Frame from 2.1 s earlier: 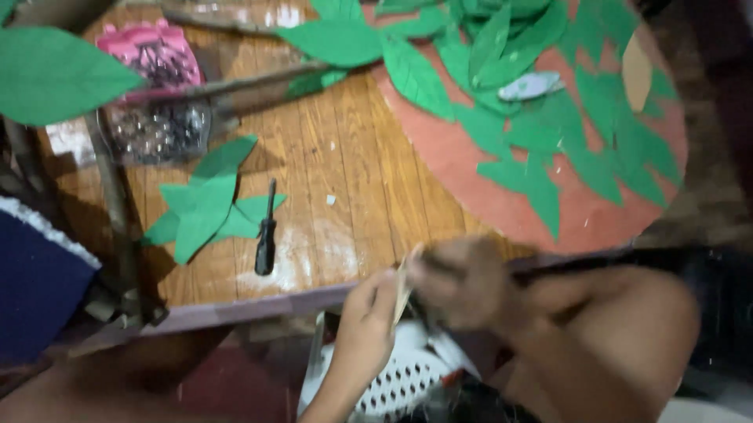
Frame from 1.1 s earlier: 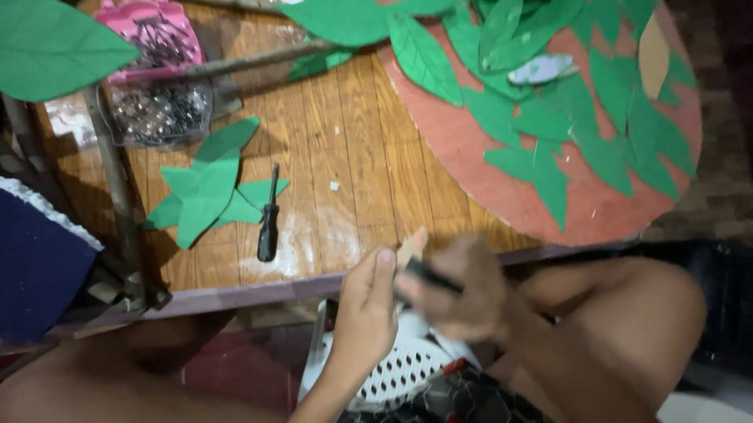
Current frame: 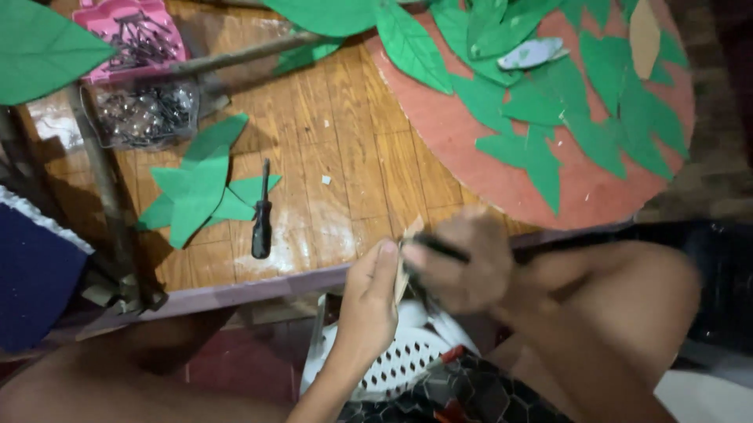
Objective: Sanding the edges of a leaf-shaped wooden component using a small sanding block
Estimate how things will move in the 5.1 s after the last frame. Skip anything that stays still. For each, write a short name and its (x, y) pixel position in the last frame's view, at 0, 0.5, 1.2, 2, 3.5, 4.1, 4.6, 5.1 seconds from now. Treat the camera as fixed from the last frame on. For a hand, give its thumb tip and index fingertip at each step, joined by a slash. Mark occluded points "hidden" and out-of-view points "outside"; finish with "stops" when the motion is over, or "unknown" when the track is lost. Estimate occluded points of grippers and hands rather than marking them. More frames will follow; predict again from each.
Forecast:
green and tan leaf-shaped cutout: (402, 270) (405, 272) (399, 268) (388, 260) (384, 256) (386, 249) (379, 256) (369, 257)
dark folded sandpaper: (433, 254) (436, 269) (467, 200) (469, 247) (460, 250) (454, 247) (458, 259) (485, 219)
left hand: (388, 249)/(407, 275) (391, 255)/(406, 283) (412, 262)/(389, 267) (414, 253)/(376, 273) (411, 247)/(375, 261) (403, 241)/(372, 253) (406, 237)/(364, 269) (400, 242)/(374, 265)
right hand: (419, 261)/(405, 246) (413, 274)/(412, 267) (469, 215)/(476, 162) (439, 254)/(431, 244) (427, 251)/(430, 239) (423, 248)/(426, 237) (423, 253)/(427, 248) (455, 250)/(441, 249)

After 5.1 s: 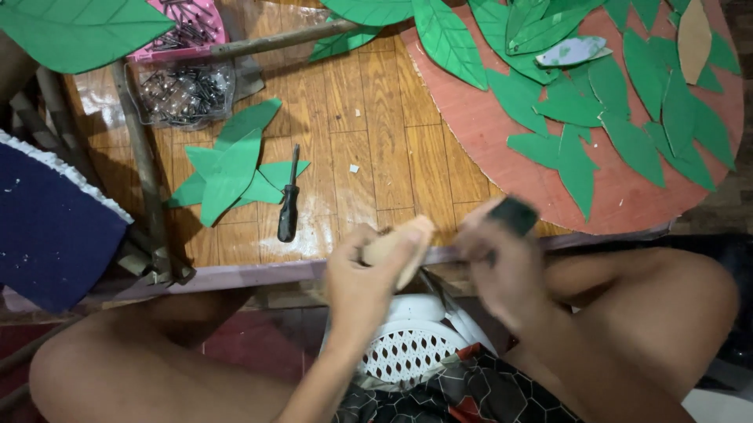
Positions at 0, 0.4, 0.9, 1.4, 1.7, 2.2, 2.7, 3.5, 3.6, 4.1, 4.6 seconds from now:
green and tan leaf-shaped cutout: (391, 251) (387, 249) (389, 252) (412, 252) (418, 263) (422, 267) (428, 267) (407, 256) (408, 257) (381, 238) (367, 238)
dark folded sandpaper: (512, 219) (476, 232) (451, 239) (433, 239) (435, 238) (431, 267) (527, 176) (497, 201) (494, 202) (472, 214) (423, 245)
left hand: (423, 237)/(396, 260) (415, 237)/(387, 261) (373, 219)/(402, 265) (400, 234)/(423, 262) (413, 228)/(426, 268) (417, 238)/(433, 276) (422, 243)/(447, 257) (397, 230)/(417, 272) (396, 232)/(417, 274) (391, 242)/(386, 219) (401, 248)/(381, 240)
right hand: (479, 249)/(465, 248) (443, 234)/(434, 211) (446, 251)/(449, 221) (432, 259)/(446, 236) (433, 265)/(432, 235) (425, 273)/(441, 262) (522, 183)/(529, 160) (503, 199)/(488, 189) (501, 197)/(485, 190) (486, 206)/(476, 194) (424, 234)/(423, 225)

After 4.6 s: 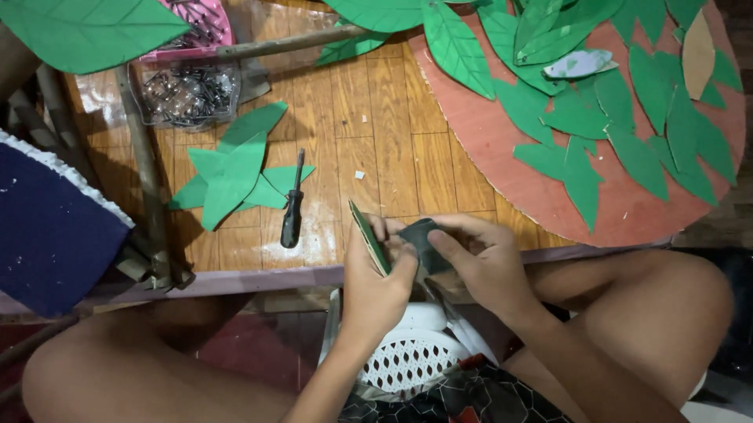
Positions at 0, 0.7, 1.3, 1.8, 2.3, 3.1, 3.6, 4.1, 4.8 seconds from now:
green and tan leaf-shaped cutout: (369, 239) (361, 242) (346, 248) (379, 275) (376, 256) (404, 244) (413, 234) (407, 238) (405, 244)
dark folded sandpaper: (426, 246) (435, 254) (421, 247) (431, 249) (415, 232) (466, 219) (473, 215) (447, 234) (403, 260)
left hand: (403, 249)/(384, 240) (418, 247)/(380, 236) (404, 248)/(363, 241) (414, 263)/(390, 256) (404, 248)/(389, 239) (446, 279)/(407, 250) (406, 234)/(406, 243) (387, 235)/(411, 250) (387, 252)/(407, 260)
right hand: (427, 235)/(425, 225) (442, 219)/(425, 218) (445, 246)/(432, 243) (453, 241)/(446, 229) (421, 260)/(439, 191) (461, 206)/(472, 202) (474, 223)/(463, 216) (434, 244)/(436, 227) (410, 264)/(414, 252)

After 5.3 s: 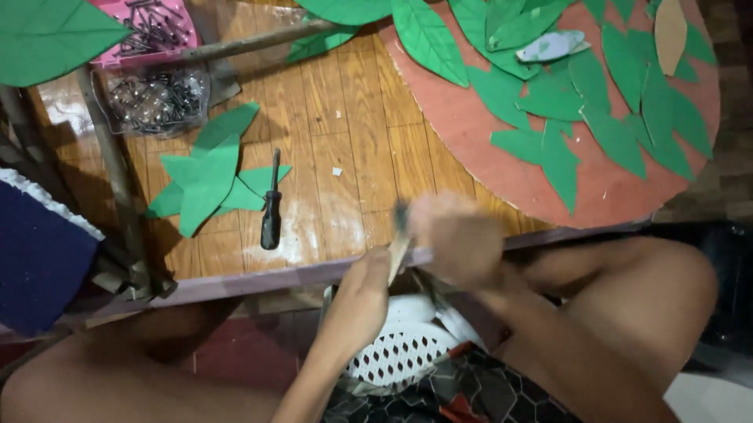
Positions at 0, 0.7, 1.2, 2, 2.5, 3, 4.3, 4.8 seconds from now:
green and tan leaf-shaped cutout: (398, 254) (399, 281) (381, 299) (387, 294) (385, 296) (386, 292) (375, 283) (387, 289)
dark folded sandpaper: (402, 219) (470, 201) (382, 272) (405, 223) (390, 266) (394, 230) (384, 243) (400, 240)
left hand: (380, 255)/(401, 252) (389, 239)/(411, 261) (383, 244)/(403, 255) (386, 245)/(398, 277) (386, 243)/(403, 268) (384, 241)/(401, 266) (377, 229)/(387, 258) (391, 236)/(399, 270)
right hand: (412, 245)/(413, 221) (466, 207)/(481, 196) (420, 279)/(386, 258) (416, 238)/(417, 229) (404, 264)/(396, 250) (405, 268)/(396, 236) (406, 280)/(382, 251) (422, 250)/(420, 238)

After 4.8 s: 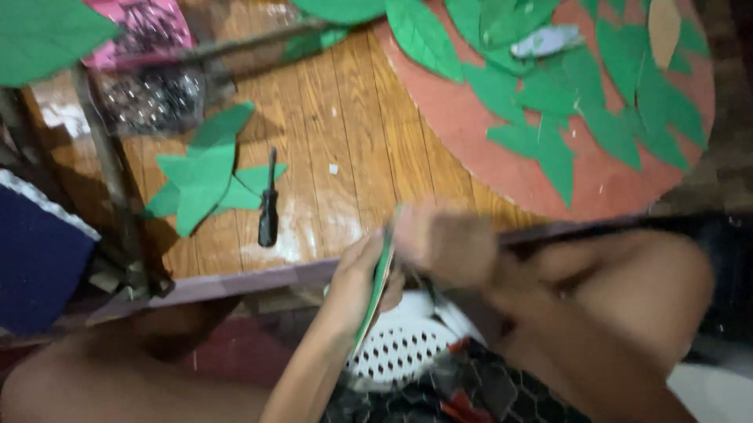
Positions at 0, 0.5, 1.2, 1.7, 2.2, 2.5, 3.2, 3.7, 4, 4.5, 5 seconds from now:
green and tan leaf-shaped cutout: (380, 282) (370, 286) (374, 277) (373, 267) (377, 257) (378, 257) (378, 273) (377, 264) stops
dark folded sandpaper: (392, 235) (371, 296) (373, 265) (378, 246) (353, 331) (358, 324) (392, 251) (375, 275) (365, 275) (372, 263) (375, 235)
left hand: (383, 230)/(391, 263) (371, 242)/(389, 262) (371, 228)/(388, 243) (368, 216)/(381, 239) (365, 222)/(372, 227) (368, 219)/(386, 237) (374, 224)/(384, 248) (376, 217)/(384, 239) (368, 221)/(382, 236) (372, 221)/(389, 230) (370, 219)/(389, 225)
right hand: (414, 244)/(411, 233) (393, 269)/(389, 254) (401, 261)/(382, 247) (399, 258)/(387, 243) (429, 302)/(386, 287) (374, 302)/(371, 308) (423, 255)/(396, 250) (388, 290)/(372, 273) (389, 267)/(379, 258) (381, 279)/(376, 269) (400, 251)/(383, 241)

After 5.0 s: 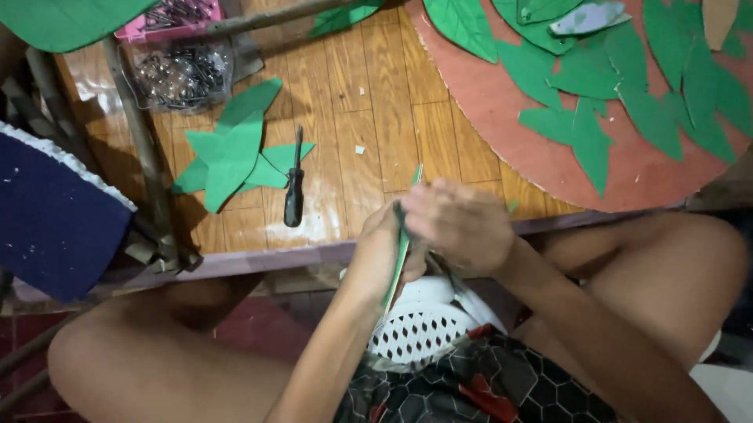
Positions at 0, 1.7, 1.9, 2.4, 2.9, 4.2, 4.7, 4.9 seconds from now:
green and tan leaf-shaped cutout: (400, 249) (409, 274) (412, 265) (426, 277) (389, 276) (421, 278) (353, 264) (365, 271)
dark folded sandpaper: (402, 219) (414, 221) (427, 192) (433, 252) (506, 191) (469, 281) (487, 252) (491, 230)
small peach-colored scrap: hidden hidden hidden hidden hidden hidden (464, 200) (471, 173)
left hand: (398, 202)/(417, 209) (410, 209)/(417, 239) (413, 214)/(420, 247) (428, 219)/(435, 248) (413, 225)/(418, 253) (436, 247)/(455, 251) (338, 202)/(371, 246) (357, 209)/(388, 256)
right hand: (428, 236)/(411, 225) (433, 236)/(429, 214) (446, 220)/(431, 191) (444, 264)/(435, 246) (523, 207)/(507, 185) (453, 245)/(450, 253) (482, 212)/(476, 212) (490, 191)/(487, 151)

